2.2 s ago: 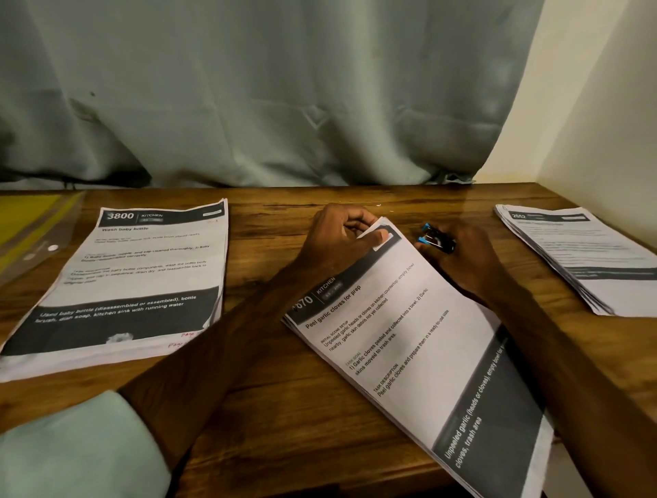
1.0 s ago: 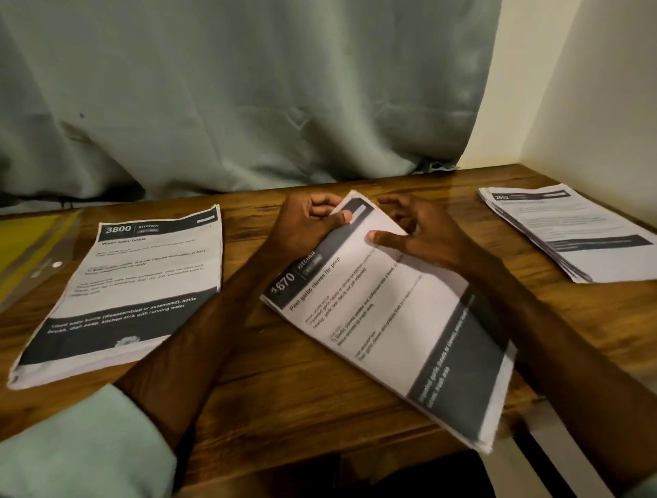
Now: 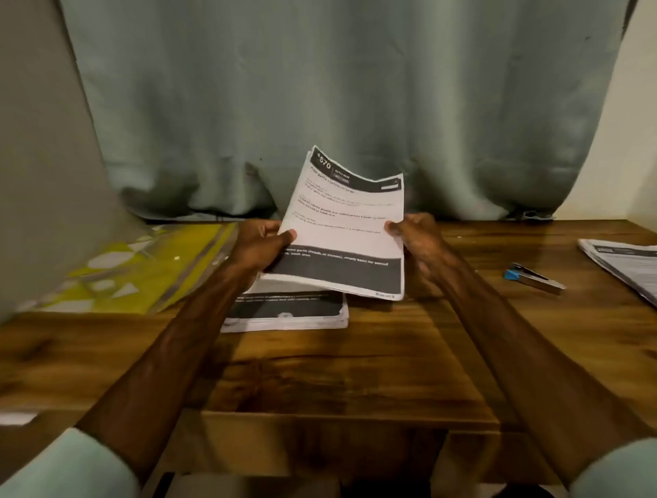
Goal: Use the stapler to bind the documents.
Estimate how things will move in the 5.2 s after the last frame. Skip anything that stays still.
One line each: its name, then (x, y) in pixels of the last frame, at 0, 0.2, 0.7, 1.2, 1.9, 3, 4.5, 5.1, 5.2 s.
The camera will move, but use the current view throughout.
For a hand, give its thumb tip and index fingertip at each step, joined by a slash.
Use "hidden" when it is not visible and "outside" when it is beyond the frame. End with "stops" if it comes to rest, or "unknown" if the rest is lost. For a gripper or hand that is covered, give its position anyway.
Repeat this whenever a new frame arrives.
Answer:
paper packet headed 1670: (344, 223) (310, 229) (286, 272) stops
paper packet headed 2652: (631, 265) (631, 265) (631, 265) (631, 265) (631, 265) (631, 265) outside (604, 296) (588, 296)
small blue and metal stapler: (534, 278) (534, 278) (534, 278) (534, 278) (495, 277) (405, 249) (421, 257) stops
left hand: (295, 234)/(295, 230) (261, 236)/(260, 234) (248, 283)/(230, 273) (345, 291)/(342, 273) (436, 280)/(441, 279) (432, 269)/(436, 237) (464, 291)/(473, 289) (495, 263)/(481, 285) (485, 273)/(474, 285)
right hand: (385, 228)/(381, 224) (356, 243)/(356, 243) (327, 280)/(337, 275) (429, 280)/(423, 277) (496, 286)/(498, 285) (517, 269)/(513, 256) (640, 297)/(653, 274) (490, 312)/(492, 303) (473, 307)/(473, 297)

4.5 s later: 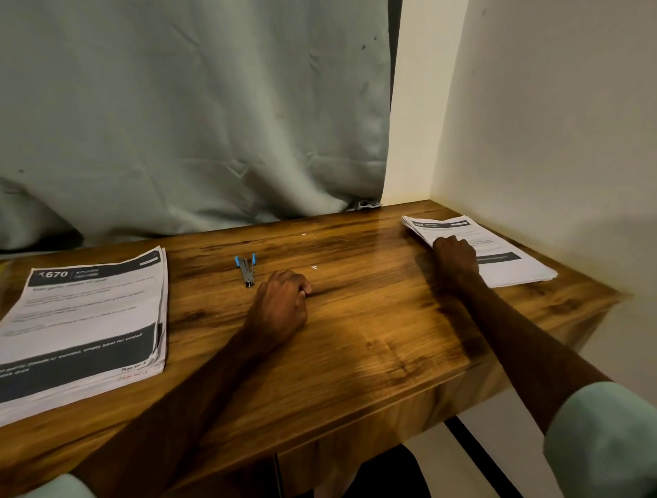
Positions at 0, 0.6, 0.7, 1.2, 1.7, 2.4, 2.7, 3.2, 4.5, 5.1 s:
paper packet headed 2652: (480, 249) (358, 293) (347, 295) (315, 283) (328, 254) (337, 225) (339, 222) (339, 221) (301, 228) (314, 218)
left hand: (303, 291)/(311, 288) (317, 261)/(314, 283) (314, 271)/(309, 284) (297, 275)/(294, 266) (281, 244)/(285, 238) (283, 230)/(295, 233) (286, 220)/(301, 226) (287, 228)/(302, 235) (256, 233)/(269, 235) (266, 240)/(262, 227)
right hand: (436, 264)/(441, 244) (323, 308)/(323, 300) (307, 308)/(306, 297) (338, 286)/(344, 277) (380, 241)/(381, 232) (379, 230)/(382, 217) (385, 222)/(375, 219) (384, 230)/(379, 224) (362, 264)/(367, 248) (368, 242)/(383, 234)

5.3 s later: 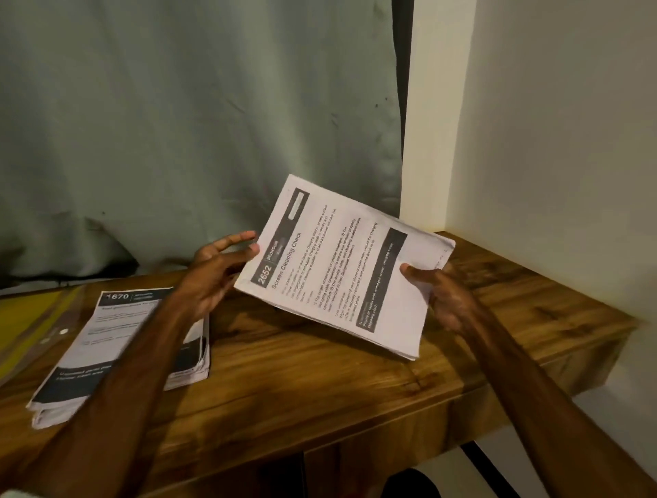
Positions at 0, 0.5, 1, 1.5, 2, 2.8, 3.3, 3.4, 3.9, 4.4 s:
paper packet headed 2652: (347, 265) (341, 279) (362, 272) (361, 271) (360, 274) (351, 262) (330, 256) (322, 253) (332, 249) (341, 256)
left hand: (256, 249)/(255, 238) (289, 262)/(287, 260) (319, 273)/(315, 267) (318, 285)/(311, 279) (311, 288)/(308, 281) (275, 263)/(272, 261) (258, 228)/(252, 221) (258, 212)/(251, 208) (299, 198)/(297, 201) (305, 224)/(310, 229)
right hand: (400, 269)/(405, 256) (396, 267)/(399, 264) (415, 264)/(425, 256) (409, 277)/(422, 268) (410, 284)/(424, 276) (394, 296)/(397, 289) (403, 281)/(410, 269) (392, 293)/(397, 276) (368, 259)/(369, 246) (374, 269)/(378, 257)

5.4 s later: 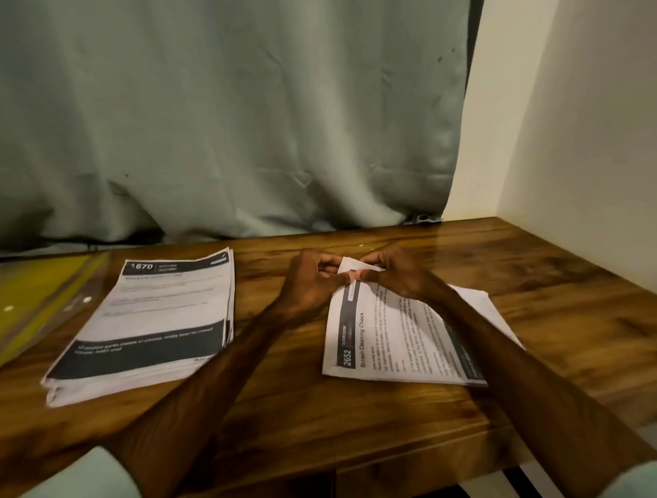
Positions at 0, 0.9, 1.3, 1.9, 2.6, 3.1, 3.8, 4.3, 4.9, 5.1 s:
paper packet headed 2652: (406, 329) (415, 343) (413, 343) (414, 342) (413, 343) (409, 343) (396, 350) (387, 346) stops
small blue and metal stapler: (306, 275) (306, 275) (306, 275) (306, 275) (306, 275) (306, 275) (306, 275) (306, 275) (323, 256) (356, 248)
left hand: (354, 273)/(350, 263) (335, 271)/(334, 276) (333, 275)/(334, 276) (337, 276)/(335, 274) (339, 286)/(338, 280) (333, 292)/(331, 290) (324, 284)/(322, 285) (321, 287)/(317, 291) stops
right hand: (356, 272)/(352, 277) (347, 280)/(343, 279) (350, 282)/(346, 278) (349, 279)/(345, 278) (350, 283)/(347, 278) (349, 285)/(347, 280) (341, 284)/(339, 277) (317, 260)/(325, 271) (314, 252)/(320, 256) (354, 240)/(348, 243)

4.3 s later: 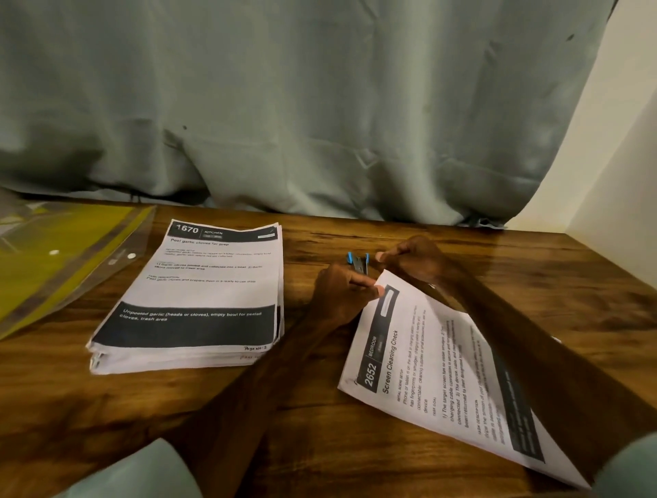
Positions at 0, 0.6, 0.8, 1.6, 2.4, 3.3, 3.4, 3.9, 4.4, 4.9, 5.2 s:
small blue and metal stapler: (358, 263) (385, 250) (423, 248) (415, 272) (416, 281) (409, 275) (408, 276) (431, 256) (435, 256) stops
left hand: (379, 285)/(371, 288) (378, 285)/(374, 288) (380, 284)/(375, 289) (382, 283)/(378, 281) (389, 280)/(385, 286) (382, 278)/(380, 275) (383, 277)/(381, 274) (384, 277)/(379, 278) (391, 278)/(390, 273) stops
right hand: (377, 254)/(383, 267) (375, 244)/(380, 250) (423, 238)/(413, 241) (409, 281)/(396, 265) (406, 291)/(394, 275) (406, 280)/(392, 265) (408, 277)/(393, 261) (430, 240)/(414, 244) (410, 260)/(416, 272) (411, 269)/(409, 269) (428, 241)/(409, 250)

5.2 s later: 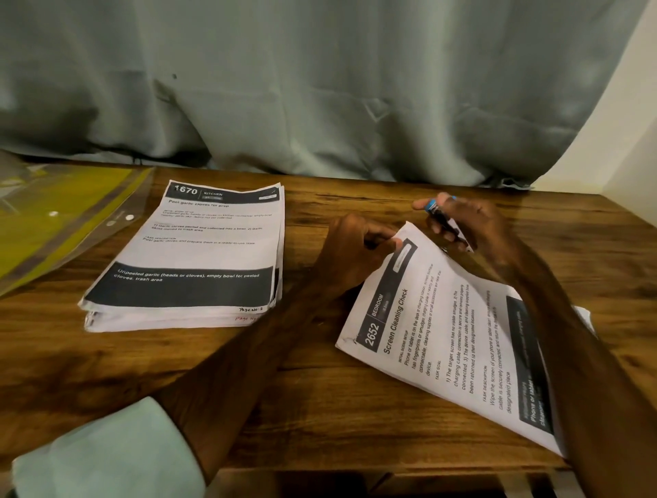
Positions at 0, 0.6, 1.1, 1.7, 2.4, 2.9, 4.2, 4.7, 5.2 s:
small blue and metal stapler: (448, 220) (432, 227) (428, 237) (423, 226) (423, 225) (421, 226) (421, 219) (456, 209) (492, 232)
left hand: (396, 238)/(395, 232) (397, 236)/(394, 232) (396, 234)/(393, 231) (400, 232)/(388, 218) (401, 231)/(392, 217) (400, 230)/(392, 219) (410, 246)/(402, 224) (395, 237)/(386, 238) (386, 239)/(374, 239)
right hand: (440, 195)/(419, 208) (425, 245)/(420, 217) (423, 249)/(413, 225) (421, 240)/(411, 218) (420, 237)/(411, 217) (420, 239)/(410, 219) (419, 226)/(412, 208) (439, 214)/(445, 201) (471, 235)/(483, 232)

